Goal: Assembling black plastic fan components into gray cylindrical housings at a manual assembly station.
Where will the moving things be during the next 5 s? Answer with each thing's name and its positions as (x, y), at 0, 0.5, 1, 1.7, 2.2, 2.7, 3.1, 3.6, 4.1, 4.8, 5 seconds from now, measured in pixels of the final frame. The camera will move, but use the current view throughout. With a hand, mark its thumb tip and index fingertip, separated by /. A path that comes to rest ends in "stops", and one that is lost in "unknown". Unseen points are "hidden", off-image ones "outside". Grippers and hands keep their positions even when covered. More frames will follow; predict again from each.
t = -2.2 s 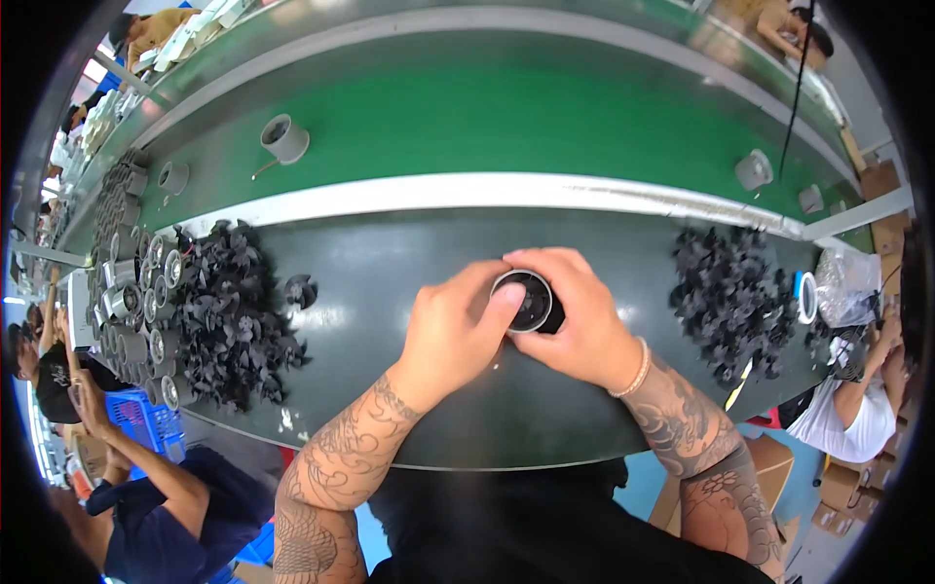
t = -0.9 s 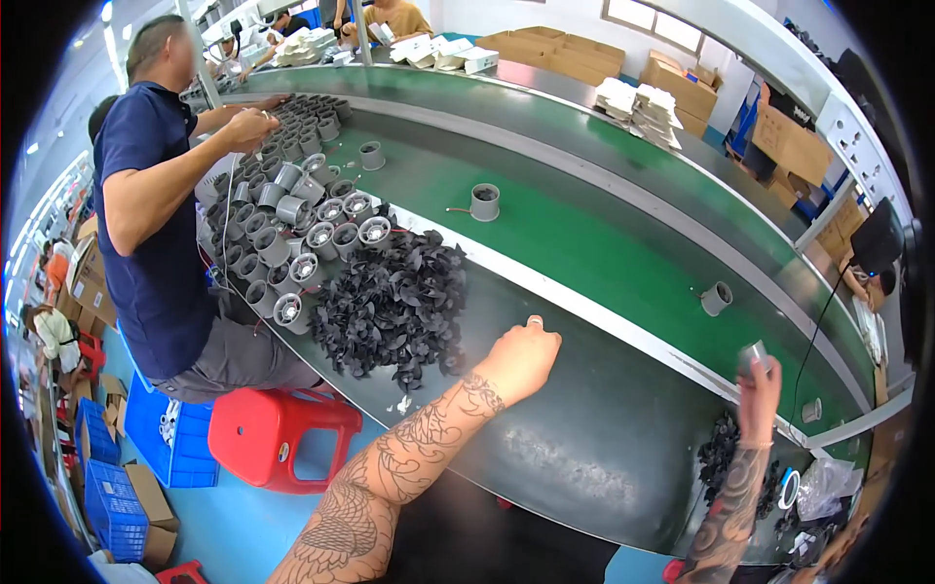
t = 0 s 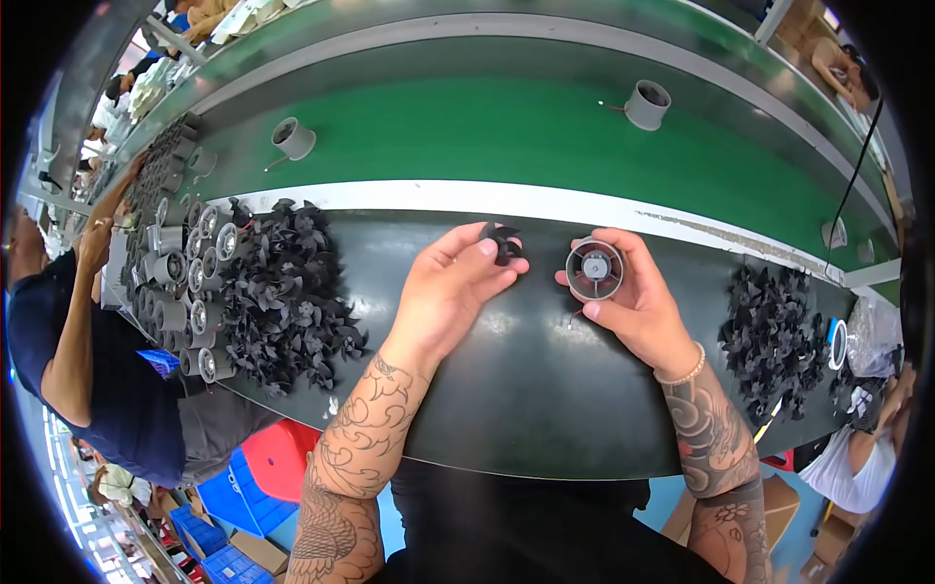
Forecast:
gray cylindrical housing: (595, 269) (580, 282) (571, 298) (594, 299) (576, 294) (582, 304) (584, 302) (586, 300) (587, 303) stops
black plastic fan blade: (501, 244) (536, 286) (572, 315) (586, 316) (577, 310) (583, 317) (585, 312) (590, 310) hidden hidden hidden
left hand: (482, 243)/(498, 227) (533, 302)/(534, 277) (548, 323)/(558, 301) (578, 323)/(570, 266) (572, 316)/(569, 260) (577, 324)/(571, 279) (577, 318)/(572, 270) (577, 316)/(573, 272) (563, 316)/(577, 269) (566, 329)/(579, 280) (569, 330)/(578, 281)
right hand: (588, 308)/(593, 235) (576, 323)/(575, 245) (567, 341)/(562, 266) (593, 332)/(586, 275) (594, 318)/(575, 264) (602, 317)/(586, 271) (603, 314)/(588, 264) (600, 314)/(589, 262) (604, 315)/(591, 263) stops

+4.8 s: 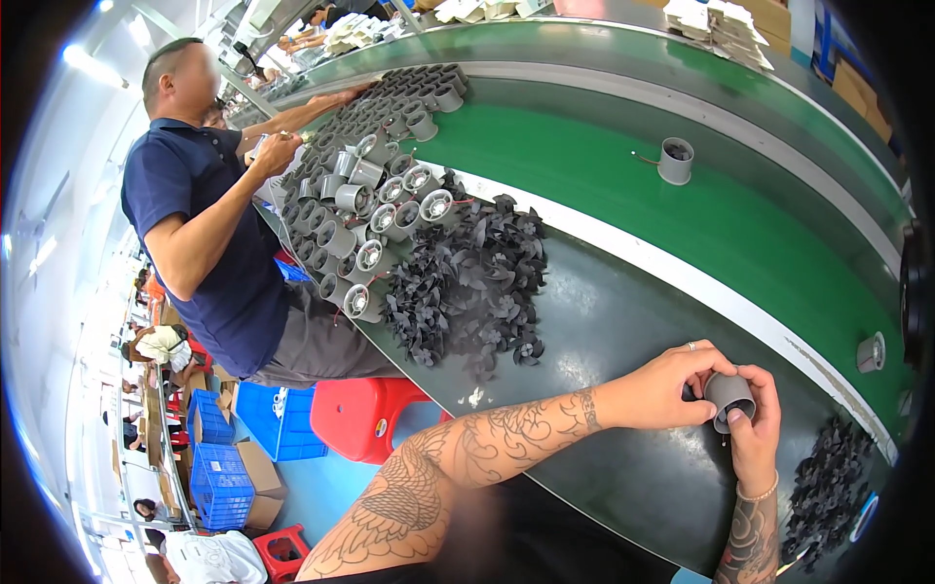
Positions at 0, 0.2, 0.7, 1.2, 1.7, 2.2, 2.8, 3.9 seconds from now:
left hand: (705, 413)/(731, 377) (706, 414)/(730, 377) (706, 425)/(720, 381) (706, 426)/(719, 382) (705, 424)/(720, 380) (710, 432)/(721, 382) (710, 430)/(720, 383) (717, 398)/(715, 361)
right hand: (732, 415)/(739, 371) (732, 413)/(737, 372) (732, 422)/(734, 377) (731, 422)/(734, 377) (729, 416)/(735, 376) (724, 419)/(732, 377) (725, 418)/(730, 377) (711, 419)/(735, 367)

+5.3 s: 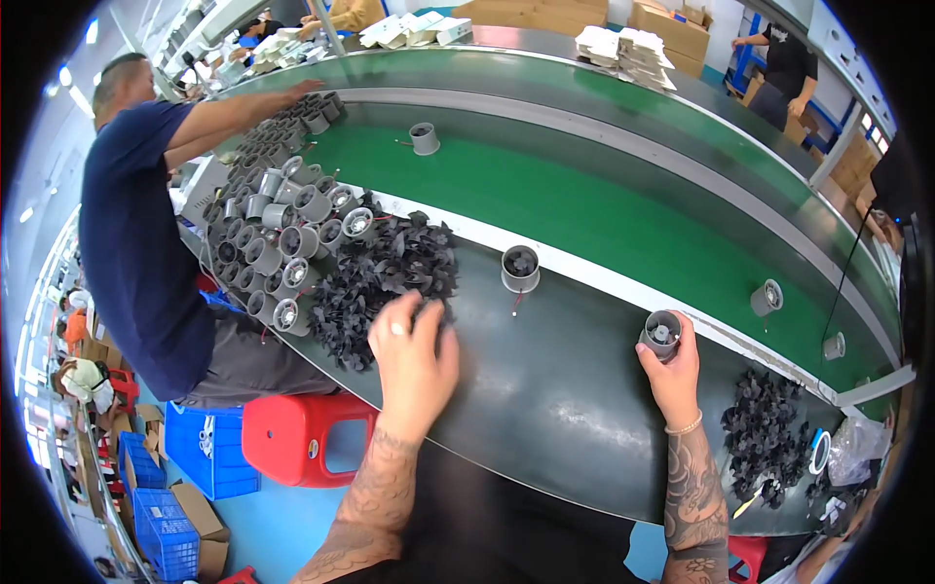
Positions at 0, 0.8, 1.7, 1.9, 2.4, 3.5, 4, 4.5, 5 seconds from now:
gray cylindrical housing: (660, 334) (654, 345) (644, 353) (644, 352) (652, 345) (664, 341) (641, 332) (634, 341) (607, 336)
black plastic fan blade: hidden (519, 353) (520, 368) (521, 370) (535, 370) (615, 308) (596, 321) (560, 311) (553, 313)
left hand: (448, 333)/(439, 302) (517, 385)/(524, 370) (522, 380)/(516, 367) (524, 382)/(515, 371) (532, 386)/(526, 364) (611, 316)/(618, 314) (601, 321)/(605, 324) (572, 327)/(574, 320) (570, 323)/(576, 309)
right hand: (643, 348)/(665, 314) (638, 354)/(658, 317) (630, 360)/(653, 326) (632, 359)/(656, 321) (645, 347)/(666, 312) (645, 355)/(669, 317) (624, 363)/(643, 310) (600, 361)/(622, 311) (598, 362)/(615, 324)

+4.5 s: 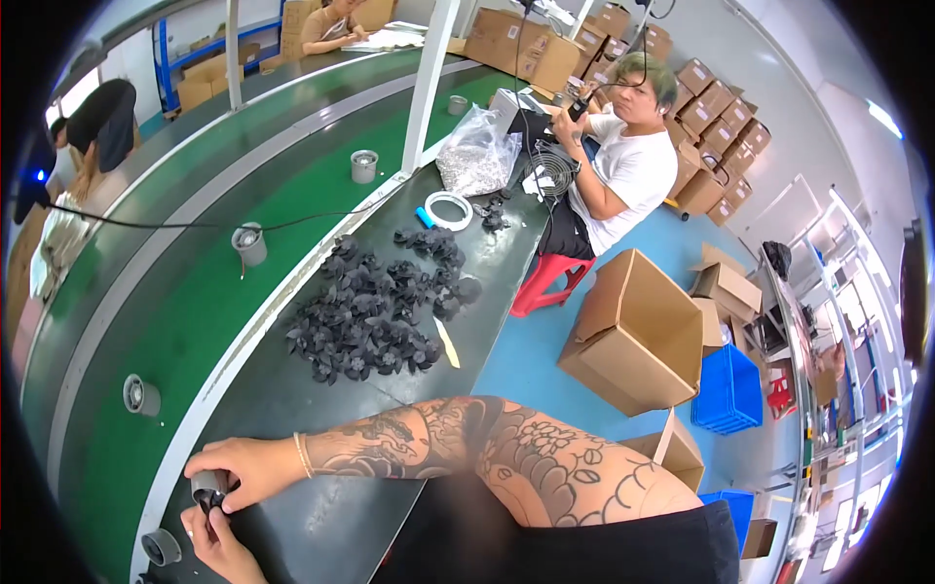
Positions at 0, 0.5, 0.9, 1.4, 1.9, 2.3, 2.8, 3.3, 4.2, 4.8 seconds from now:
gray cylindrical housing: (210, 485) (212, 497) (212, 496) (216, 493) (214, 493) (209, 503) (202, 513) (248, 491) stops
gray cylindrical housing: (140, 394) (140, 394) (140, 394) (140, 394) (140, 394) (140, 394) (140, 394) (140, 394) (108, 460) (250, 560)
black plastic fan blade: (209, 501) (210, 508) (211, 505) (215, 503) (210, 503) (207, 510) (200, 524) (215, 514) (248, 491) (248, 491)
left hand: (211, 513)/(208, 505) (209, 512)/(199, 499) (213, 506)/(193, 497) (215, 504)/(197, 485) (209, 503)/(193, 485) (199, 508)/(191, 492) (179, 518)/(175, 502) (226, 501)/(221, 490) (116, 478)/(96, 469) (265, 575)/(232, 577)
right hand: (235, 511)/(191, 474) (231, 519)/(199, 489) (230, 514)/(204, 489) (231, 511)/(204, 491) (224, 508)/(207, 489) (221, 513)/(199, 488) (292, 517)/(252, 479) (446, 495)/(437, 488) (487, 465)/(476, 464) (142, 407)/(135, 393)

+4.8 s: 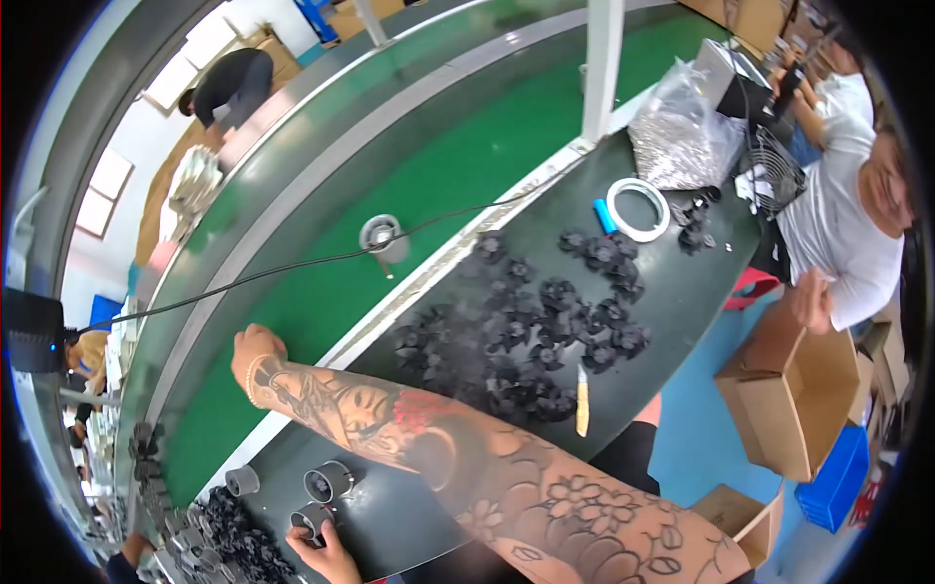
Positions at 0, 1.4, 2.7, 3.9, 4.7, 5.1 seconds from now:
gray cylindrical housing: hidden hidden hidden (595, 457) (448, 472) (433, 464)
gray cylindrical housing: (384, 238) (279, 326) hidden hidden (374, 508) (374, 508)
left hand: (326, 525)/(297, 517) (243, 358)/(223, 321) (344, 444)/(327, 445) (410, 492)/(376, 471) (316, 547)/(295, 538) (350, 517)/(306, 497)
right hand: (259, 368)/(254, 352) (709, 292)/(689, 284) (753, 275)/(752, 257) (587, 442)/(584, 427) (455, 479)/(448, 436) (445, 472)/(437, 437)

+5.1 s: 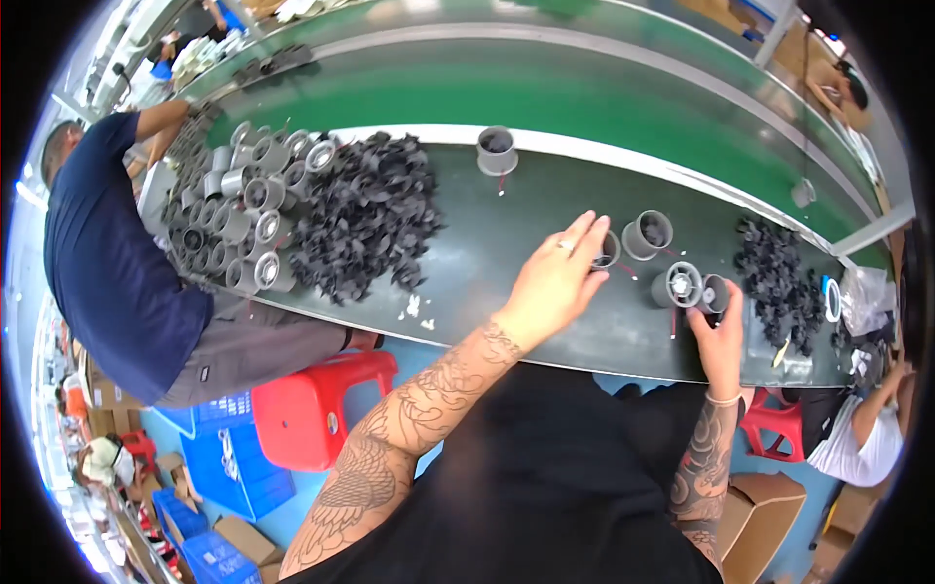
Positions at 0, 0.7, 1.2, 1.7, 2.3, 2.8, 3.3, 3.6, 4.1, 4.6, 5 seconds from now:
gray cylindrical housing: (497, 150) (497, 150) (497, 150) (492, 119) (471, 81) stops
gray cylindrical housing: (647, 235) (647, 235) (647, 235) (647, 235) (619, 182) (584, 102) stops
gray cylindrical housing: (602, 250) (602, 250) (592, 266) (587, 287) (588, 269) (588, 269) (588, 269) (588, 269) (588, 269) (585, 271) (561, 291)
black plastic fan blade: hidden (423, 273) (427, 254) (514, 146) (546, 168) (553, 171) (554, 251) hidden hidden hidden hidden
black plastic fan blade: hidden hidden hidden hidden hidden hidden hidden hidden hidden (444, 261) (524, 284)
left hand: (597, 279)/(597, 223) (429, 288)/(414, 262) (427, 265)/(428, 255) (512, 147)/(502, 151) (535, 169)/(544, 173) (543, 174)/(555, 169) (549, 261)/(553, 252) (597, 348)/(604, 300) (441, 265)/(430, 242) (425, 255)/(446, 253) (523, 287)/(528, 275)
right hand: (692, 311)/(713, 283) (569, 285)/(583, 238) (573, 274)/(607, 227) (565, 302)/(604, 246) (621, 193)/(608, 158) (575, 317)/(627, 208) (637, 304)/(661, 251) (670, 340)/(665, 333) (691, 314)/(725, 279) (571, 288)/(599, 247) (558, 309)/(572, 267)

